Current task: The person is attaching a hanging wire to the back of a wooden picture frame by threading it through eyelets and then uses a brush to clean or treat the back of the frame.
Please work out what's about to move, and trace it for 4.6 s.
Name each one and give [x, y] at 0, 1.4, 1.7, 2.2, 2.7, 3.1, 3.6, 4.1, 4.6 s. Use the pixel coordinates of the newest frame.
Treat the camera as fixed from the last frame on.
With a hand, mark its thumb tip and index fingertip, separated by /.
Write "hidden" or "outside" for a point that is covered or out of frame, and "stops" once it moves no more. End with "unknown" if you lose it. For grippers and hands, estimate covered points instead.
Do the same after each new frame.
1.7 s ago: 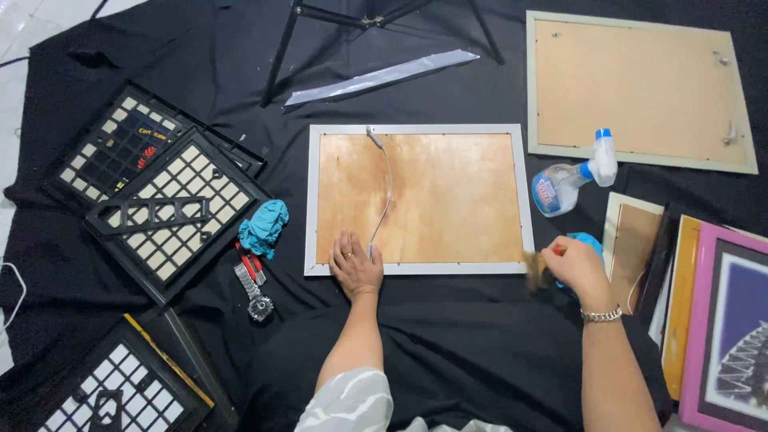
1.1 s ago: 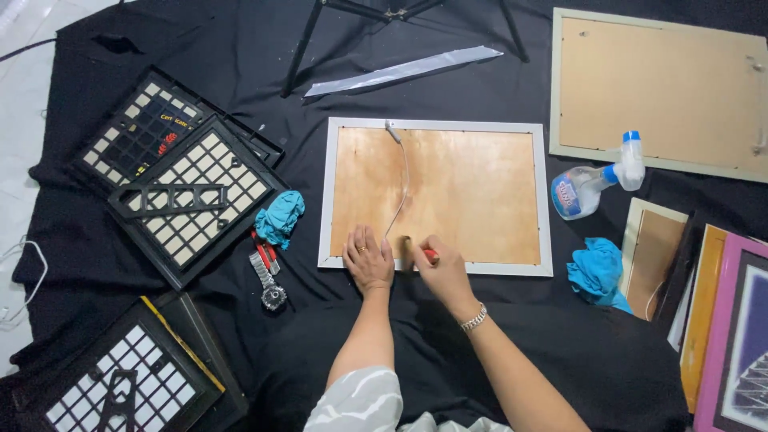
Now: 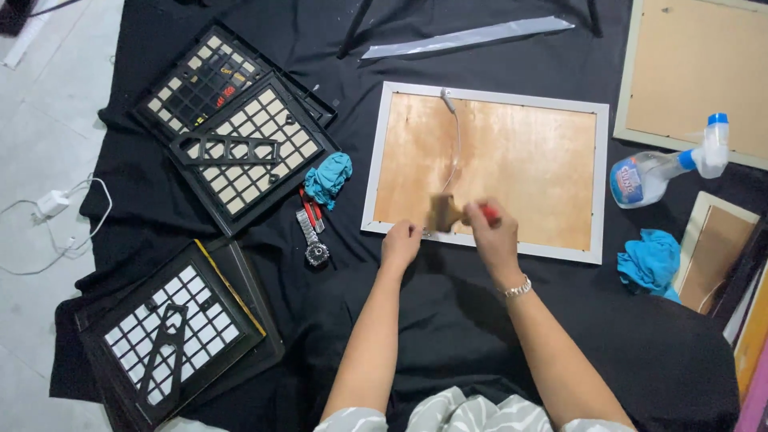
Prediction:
paintbrush with red-tipped wooden handle: [460, 214] [409, 69] [414, 96] [581, 120] [586, 112] [594, 136] [599, 230] [544, 245] [455, 228]
metal hanging wire: [457, 156] [432, 184] [435, 181] [443, 159] [446, 161] [442, 166] stops
left hand: [419, 229]/[416, 235] [443, 227]/[447, 237] [444, 224]/[449, 234] [440, 221]/[449, 230] [439, 222]/[447, 229] [435, 228]/[443, 233] [435, 228]/[442, 233] [395, 216]/[386, 205] [376, 220]/[378, 218]
right hand: [470, 208]/[467, 212] [405, 73]/[407, 76] [416, 106]/[421, 91] [592, 116]/[594, 109] [578, 115]/[582, 112] [591, 139]/[591, 137] [604, 228]/[598, 226] [545, 240]/[547, 243] [465, 226]/[464, 225]

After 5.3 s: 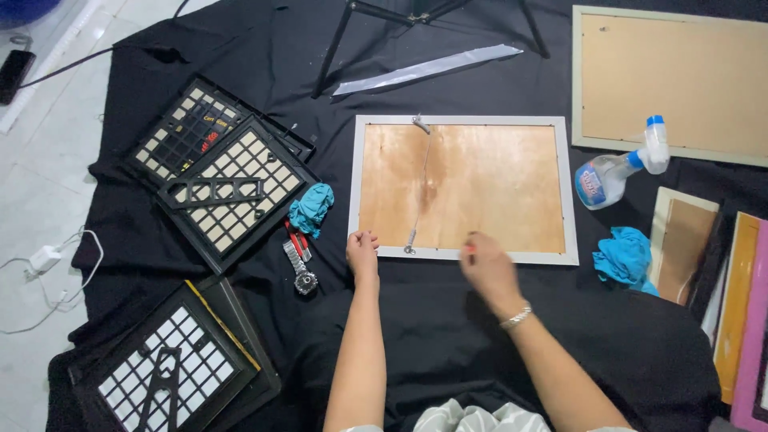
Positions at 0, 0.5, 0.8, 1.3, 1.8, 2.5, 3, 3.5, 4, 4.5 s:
paintbrush with red-tipped wooden handle: [472, 250] [380, 234] [383, 187] [378, 144] [429, 118] [547, 165] [493, 243] [529, 232] [451, 214] [435, 194]
left hand: [367, 235]/[370, 233] [337, 234]/[338, 233] [342, 232]/[342, 231] [407, 238]/[386, 218] [415, 246]/[387, 217] [413, 245]/[385, 215] [393, 238]/[381, 222] [382, 238]/[375, 226] [375, 239]/[369, 225] [377, 237]/[367, 224]
right hand: [470, 251]/[468, 251] [387, 225]/[385, 226] [387, 184]/[386, 183] [378, 133]/[378, 134] [436, 113]/[436, 112] [546, 179]/[544, 171] [494, 249]/[492, 251] [543, 222]/[547, 226] [450, 213]/[452, 210] [443, 190]/[442, 188]

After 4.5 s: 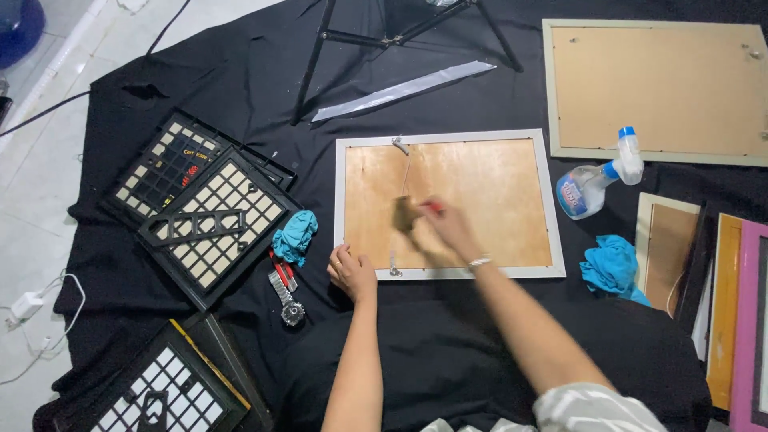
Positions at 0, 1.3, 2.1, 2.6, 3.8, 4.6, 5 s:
paintbrush with red-tipped wooden handle: [414, 212] [449, 135] [537, 165] [550, 252] [578, 223] [569, 224] [572, 226]
white picture frame with plywood back: [446, 205] [446, 205] [446, 205] [446, 205] [446, 205] [446, 205] [421, 198]
metal hanging wire: [404, 190] [404, 190] [404, 190] [404, 190] [404, 190] [386, 192] [360, 197]
left hand: [361, 259]/[350, 247] [388, 257]/[360, 236] [388, 255]/[361, 234] [379, 258]/[364, 245] [357, 255]/[353, 247] [382, 261]/[368, 239] [344, 252]/[329, 251]
right hand: [422, 209]/[421, 206] [462, 130]/[461, 129] [545, 153]/[547, 163] [547, 230]/[549, 236] [550, 247]/[571, 235] [540, 237]/[555, 227] [518, 238]/[535, 233]

